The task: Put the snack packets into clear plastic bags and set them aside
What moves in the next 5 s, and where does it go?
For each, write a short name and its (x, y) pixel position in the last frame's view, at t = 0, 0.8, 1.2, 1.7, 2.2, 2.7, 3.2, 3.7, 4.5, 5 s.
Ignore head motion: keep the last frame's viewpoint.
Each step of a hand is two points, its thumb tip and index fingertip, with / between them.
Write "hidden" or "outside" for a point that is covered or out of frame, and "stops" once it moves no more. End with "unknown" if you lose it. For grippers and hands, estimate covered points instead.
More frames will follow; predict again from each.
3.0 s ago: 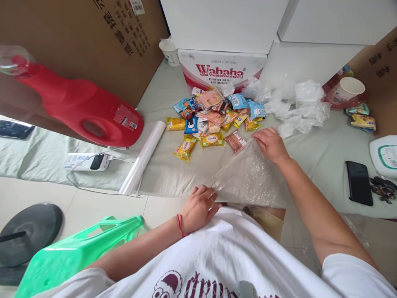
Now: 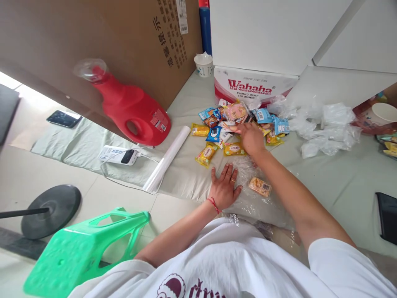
clear plastic wrap sheet: (257, 199) (257, 199) (257, 199) (257, 199) (257, 199) (257, 199) (267, 192) (258, 182) (261, 189) (257, 183)
pink snack packet: (238, 127) (255, 195) (259, 199) (261, 185) (262, 188) (267, 192) stops
right hand: (240, 129)/(236, 128) (255, 200)/(253, 184) (266, 204)/(258, 196) (259, 197)/(259, 187) (263, 194)/(258, 180) (268, 234)/(272, 217) (284, 205)/(276, 202) (273, 183)/(273, 187) (272, 188)/(274, 191) (272, 191)/(275, 194)

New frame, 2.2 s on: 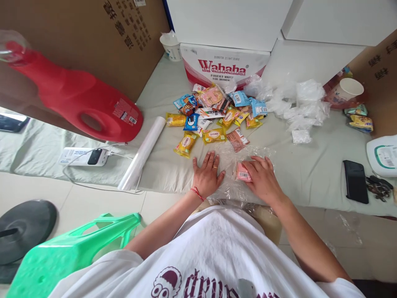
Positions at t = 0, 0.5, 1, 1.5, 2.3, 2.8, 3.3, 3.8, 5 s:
clear plastic wrap sheet: (242, 177) (242, 177) (247, 174) (241, 166) (243, 172) (238, 167) (238, 166) (248, 168) (237, 161)
right hand: (245, 177)/(240, 164) (251, 212)/(252, 196) (263, 183)/(257, 182) (254, 165)/(255, 169) (253, 170)/(256, 173) (253, 173)/(257, 175) (253, 174)/(256, 177) (250, 174)/(254, 179) (251, 171)/(243, 168)

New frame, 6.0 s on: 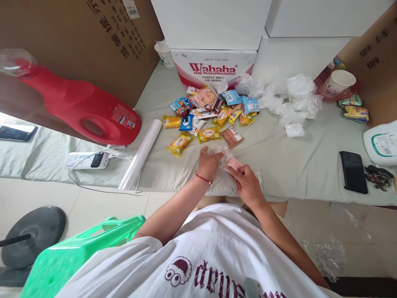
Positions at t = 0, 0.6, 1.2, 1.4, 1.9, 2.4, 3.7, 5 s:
clear plastic wrap sheet: (227, 160) (245, 172) (244, 173) (235, 163) (230, 163) (244, 168) (273, 163) (335, 129)
orange snack packet: hidden hidden hidden hidden hidden (242, 164) (274, 162) (336, 128)
pink snack packet: (234, 165) (237, 163) (236, 165) (234, 162) (231, 163) (247, 173) (267, 169) (328, 134)
left hand: (223, 152)/(207, 144) (241, 178)/(245, 172) (239, 179)/(245, 174) (237, 180)/(244, 176) (229, 167)/(224, 162) (243, 187)/(250, 189) (266, 162)/(272, 149) (213, 162)/(214, 157)
right hand: (237, 178)/(226, 168) (262, 181)/(254, 176) (256, 181)/(255, 182) (243, 171)/(242, 172) (237, 170)/(235, 171) (258, 174)/(249, 176) (284, 166)/(275, 161) (334, 129)/(339, 129)

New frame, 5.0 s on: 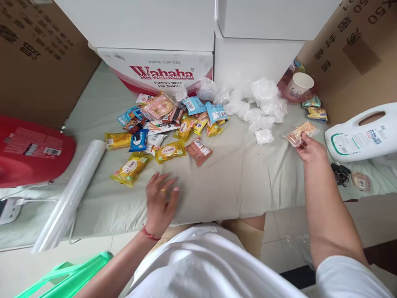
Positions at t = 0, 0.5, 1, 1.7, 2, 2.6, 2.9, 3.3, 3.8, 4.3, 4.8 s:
clear plastic wrap sheet: (301, 133) (300, 103) (296, 107) stops
orange snack packet: (302, 132) (300, 102) (296, 106) stops
clear plastic wrap sheet: (264, 137) (264, 137) (261, 138) (212, 186) (203, 191) (200, 187) (200, 182) (207, 181) (200, 196) (197, 197) (204, 189)
left hand: (175, 189)/(177, 182) (173, 195)/(170, 185) (170, 201)/(170, 196) (191, 180)/(193, 183) (185, 183)/(185, 189) (189, 179)/(184, 174) (190, 181)/(188, 191) (188, 179)/(189, 184) (182, 182)/(185, 188) (174, 182)/(180, 187) (159, 175)/(161, 181)
right hand: (301, 134)/(304, 134) (301, 102)/(300, 104) (264, 137)/(268, 139) (225, 187)/(231, 189) (211, 193)/(212, 177) (205, 188)/(209, 191) (208, 184)/(213, 185) (212, 187)/(215, 187) (204, 189)/(209, 185) (198, 188)/(205, 186) (238, 179)/(243, 179)

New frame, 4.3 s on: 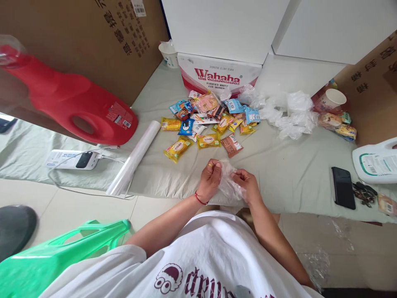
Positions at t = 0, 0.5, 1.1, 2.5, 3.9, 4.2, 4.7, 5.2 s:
clear plastic wrap sheet: (230, 180) (235, 176) (236, 172) (237, 168) (217, 183) (209, 185) (214, 189) (225, 183)
left hand: (219, 162)/(219, 168) (202, 155)/(202, 162) (210, 159)/(209, 159) (205, 158)/(201, 161) (189, 176)/(187, 191) (173, 186)/(178, 206) (194, 189)/(194, 197) (210, 209)/(209, 206)
right hand: (233, 172)/(235, 174) (266, 174)/(269, 176) (222, 174)/(221, 176) (266, 170)/(267, 171) (243, 204)/(234, 207) (243, 204)/(233, 208) (244, 196)/(238, 198) (249, 170)/(249, 173)

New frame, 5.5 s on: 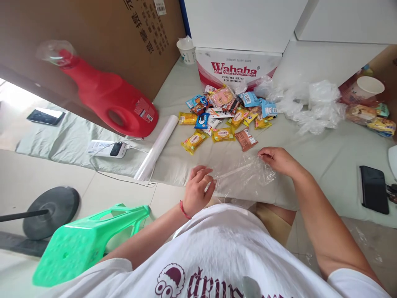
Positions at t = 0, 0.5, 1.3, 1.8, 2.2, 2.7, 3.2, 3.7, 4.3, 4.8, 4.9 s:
clear plastic wrap sheet: (241, 175) (251, 173) (250, 172) (257, 174) (248, 179) stops
long white snack packet: (220, 113) (220, 113) (220, 113) (220, 113) (220, 113) (215, 112) (240, 153) (231, 169) (243, 169) stops
reddish-brown snack packet: (246, 139) (246, 139) (246, 139) (246, 139) (246, 139) (246, 139) (246, 139) (246, 139) (246, 138) (264, 146) (253, 165)
left hand: (216, 184)/(217, 183) (231, 167)/(232, 155) (218, 168)/(218, 158) (232, 163)/(233, 151) (229, 163)/(231, 149) stops
right hand: (262, 157)/(257, 159) (282, 146)/(278, 137) (227, 181)/(224, 170) (223, 200)/(218, 195) (228, 142)/(224, 132) (222, 117)/(220, 114) (248, 149)/(244, 147) (234, 178)/(229, 166) (240, 138)/(248, 133) (262, 151)/(257, 139) (253, 170)/(246, 156)

